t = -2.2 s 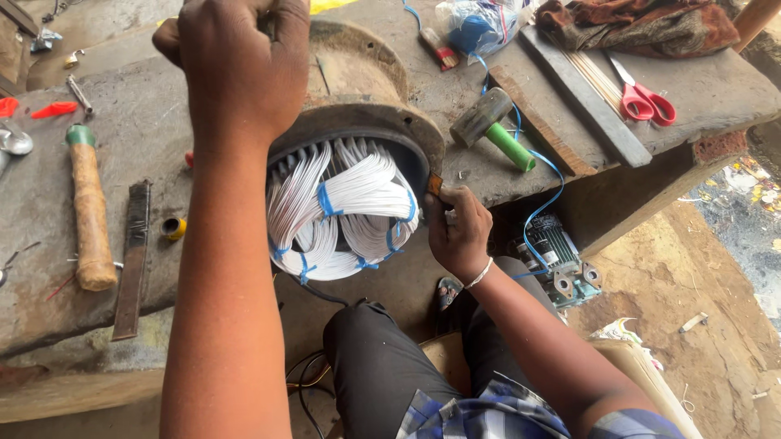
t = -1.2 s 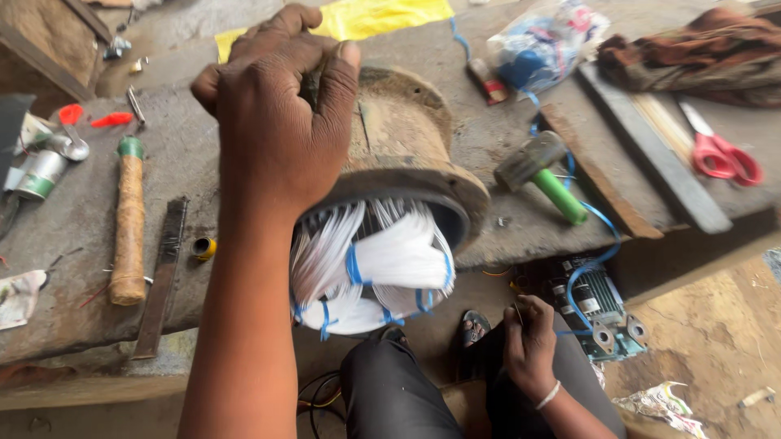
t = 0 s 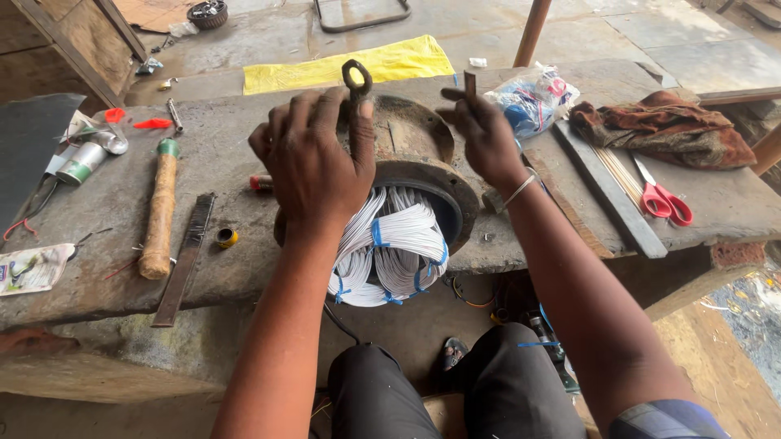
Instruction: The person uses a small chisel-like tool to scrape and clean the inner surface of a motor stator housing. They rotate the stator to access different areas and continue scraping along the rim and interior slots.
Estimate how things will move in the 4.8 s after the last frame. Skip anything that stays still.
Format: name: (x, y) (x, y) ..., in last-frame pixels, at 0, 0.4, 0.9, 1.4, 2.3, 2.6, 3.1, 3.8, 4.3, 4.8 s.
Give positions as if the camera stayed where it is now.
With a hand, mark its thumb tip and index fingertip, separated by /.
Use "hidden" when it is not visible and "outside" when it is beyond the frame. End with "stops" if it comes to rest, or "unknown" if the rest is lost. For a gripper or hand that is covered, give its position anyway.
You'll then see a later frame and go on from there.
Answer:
motor stator housing with white windings: (384, 195) (396, 175) (391, 166) (386, 167) (392, 166) (377, 172) (378, 185) (399, 189) (380, 186) (380, 186)
small flat rusty scraper blade: (470, 88) (502, 109) (460, 65) (424, 29) (385, 36) (468, 77) (506, 158) (499, 283) (479, 300) (461, 316)
black power cable: (342, 327) (342, 327) (342, 327) (342, 327) (342, 327) (342, 327) (342, 327) (342, 327) (342, 327) (428, 212)
left hand: (364, 109)/(341, 96) (358, 98)/(347, 84) (389, 138)/(368, 107) (388, 164)/(353, 131) (352, 156)/(338, 122) (313, 119)/(287, 106) (316, 106)/(304, 104) (348, 74)/(351, 82) (473, 295)/(480, 275) (451, 253)/(459, 231)
right hand: (459, 106)/(446, 95) (479, 132)/(469, 117) (475, 89)/(466, 79) (413, 48)/(404, 53) (382, 72)/(372, 72) (464, 104)/(452, 109) (491, 169)/(471, 164) (485, 294)/(483, 292) (450, 327)/(455, 322) (450, 315)/(455, 318)

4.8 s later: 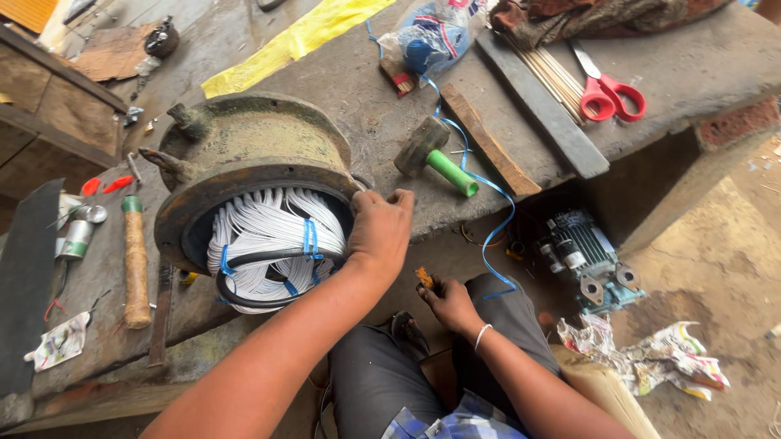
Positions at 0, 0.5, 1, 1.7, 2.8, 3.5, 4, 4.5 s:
small flat rusty scraper blade: (425, 279) (424, 280) (427, 279) (432, 275) (433, 282) (441, 271) (445, 263) (445, 271)
black power cable: (361, 185) (333, 222) (322, 265) (334, 219) (298, 221) (118, 248) (392, 312) (339, 284)
left hand: (390, 223)/(391, 198) (385, 194)/(394, 163) (371, 154)/(369, 146) (351, 111)/(344, 107) (320, 123)/(316, 110) (99, 201)/(95, 167) outside/(265, 429) (348, 297)/(362, 291)
right hand: (410, 282)/(422, 282) (411, 284)/(420, 284) (417, 283)/(424, 286) (421, 280)/(426, 286) (427, 290)/(426, 297) (431, 280)/(431, 282) (432, 271)/(434, 273) (427, 276)/(433, 280)

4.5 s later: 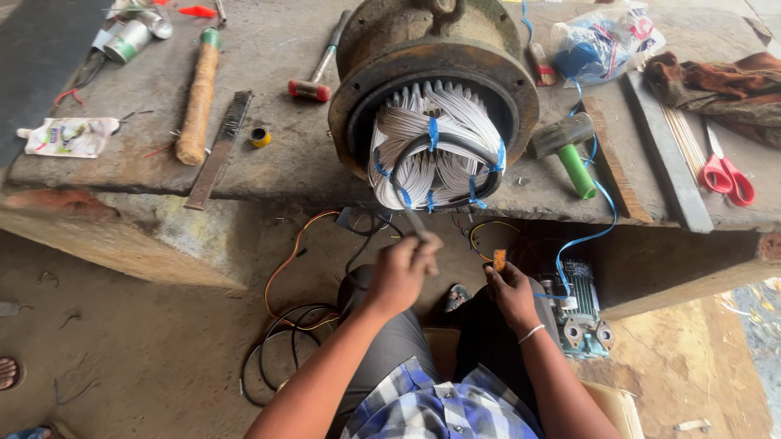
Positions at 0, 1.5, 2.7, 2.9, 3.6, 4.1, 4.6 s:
small flat rusty scraper blade: (499, 261) (565, 234) (462, 72) (498, 84) (492, 83) (462, 73) (491, 82)
black power cable: (415, 224) (372, 204) stops
left hand: (421, 240)/(427, 242) (425, 161)/(377, 51) outside/(469, 21) outside/(470, 22) outside/(471, 19) outside/(469, 19) outside/(472, 12)
right hand: (480, 258)/(480, 264) (554, 240)/(559, 239) (497, 102)/(490, 77) (511, 97)/(497, 73) (513, 104)/(494, 73) (499, 104)/(490, 80) (501, 102)/(489, 73)

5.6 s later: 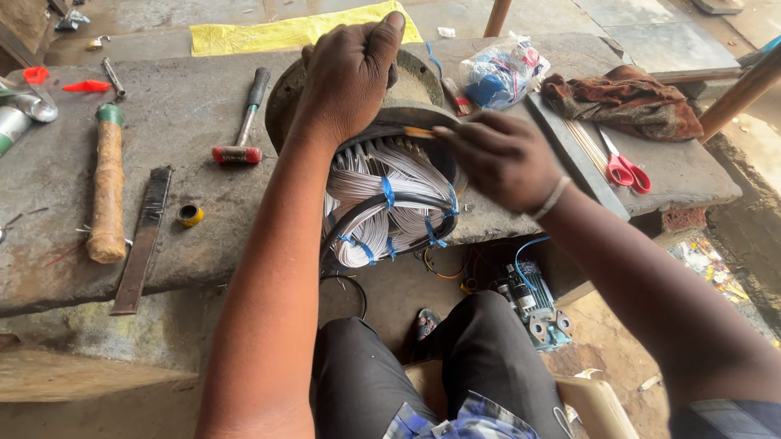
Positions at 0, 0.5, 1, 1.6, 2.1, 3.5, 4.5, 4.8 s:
motor stator housing with white windings: (369, 149) (369, 147) (370, 148) (371, 148) (374, 151) (385, 155) stops
small flat rusty scraper blade: (420, 133) (429, 134) (421, 128) (462, 149) (457, 132) (459, 173) (454, 185) (449, 197)
left hand: (396, 17)/(388, 73) (395, 20)/(388, 77) (391, 21)/(381, 78) (391, 22)/(379, 73) (386, 25)/(379, 82) (375, 28)/(368, 86) (359, 33)/(355, 87) (351, 34)/(347, 85)
right hand: (440, 147)/(424, 125) (445, 153)/(439, 131) (449, 162)/(449, 139) (461, 155)/(463, 143) (466, 158)/(472, 154) (458, 189)/(469, 174) (453, 200)/(463, 181) (451, 208)/(458, 189)

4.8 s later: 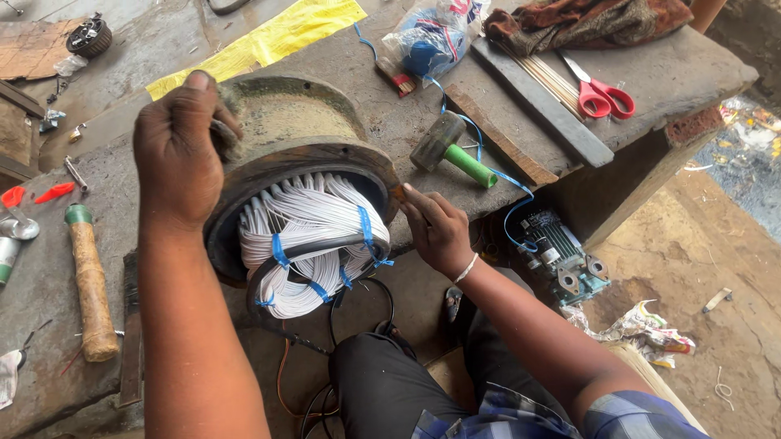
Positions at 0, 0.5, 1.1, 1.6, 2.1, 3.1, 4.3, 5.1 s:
small flat rusty scraper blade: (399, 194) (406, 205) (398, 180) (395, 191) (396, 201) (395, 224) stops
left hand: (195, 80)/(228, 129) (183, 79)/(216, 140) (180, 79)/(214, 138) (177, 86)/(212, 141) (171, 89)/(204, 146) (161, 96)/(193, 151) (163, 107)/(193, 144) (168, 108)/(196, 143)
right hand: (406, 203)/(405, 183) (411, 220)/(409, 195) (407, 195)/(407, 179) (406, 209)/(409, 190) (402, 220)/(405, 190) (396, 254)/(395, 224) (397, 255)/(394, 226) (386, 259)/(387, 230)

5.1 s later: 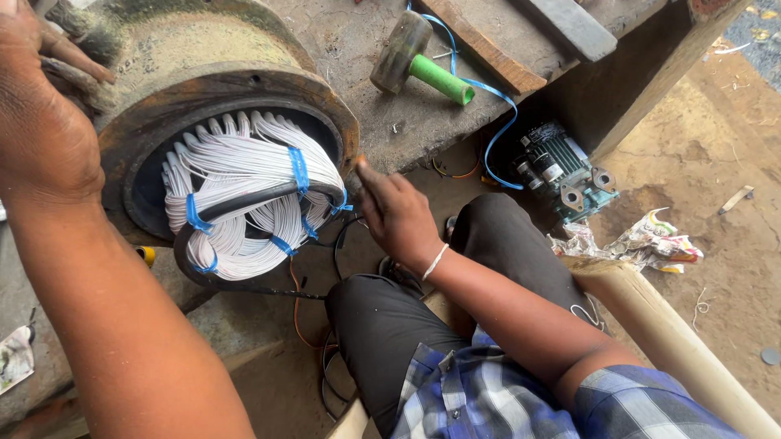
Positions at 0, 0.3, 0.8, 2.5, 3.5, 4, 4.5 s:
small flat rusty scraper blade: (361, 162) (347, 168) (319, 226) (471, 200) (363, 154) hidden hidden
left hand: (28, 46)/(93, 89) (30, 42)/(90, 84) (2, 15)/(86, 74) (91, 110)/(103, 117) unknown
right hand: (359, 198)/(355, 166) (341, 220)/(341, 184) (327, 235)/(323, 216) (481, 225)/(476, 196) (371, 168)/(372, 153) (330, 151)/(338, 153) (351, 212)/(335, 186)

